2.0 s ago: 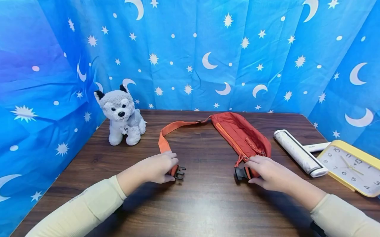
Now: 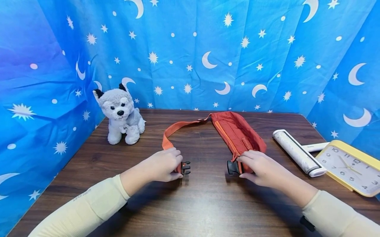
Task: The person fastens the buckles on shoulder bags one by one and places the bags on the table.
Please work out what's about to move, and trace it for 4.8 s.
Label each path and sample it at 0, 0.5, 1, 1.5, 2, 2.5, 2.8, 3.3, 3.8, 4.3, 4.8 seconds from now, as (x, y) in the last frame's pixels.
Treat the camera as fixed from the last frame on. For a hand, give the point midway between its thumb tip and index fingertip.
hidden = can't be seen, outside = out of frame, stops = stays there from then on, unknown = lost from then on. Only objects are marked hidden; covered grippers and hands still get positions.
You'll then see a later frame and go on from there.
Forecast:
left hand: (182, 172) (184, 171) (185, 170) (186, 170) (188, 170) (188, 170) (189, 169) (191, 168) (193, 168) (194, 168) (196, 169)
right hand: (240, 168) (240, 168) (238, 168) (237, 168) (234, 169) (232, 168) stops

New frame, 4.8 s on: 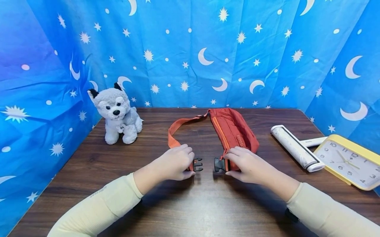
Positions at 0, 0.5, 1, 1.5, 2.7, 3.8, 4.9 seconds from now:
left hand: (194, 167) (196, 168) (198, 168) (198, 168) (199, 168) (200, 168) (201, 171)
right hand: (227, 166) (226, 165) (224, 165) (222, 165) (220, 166) stops

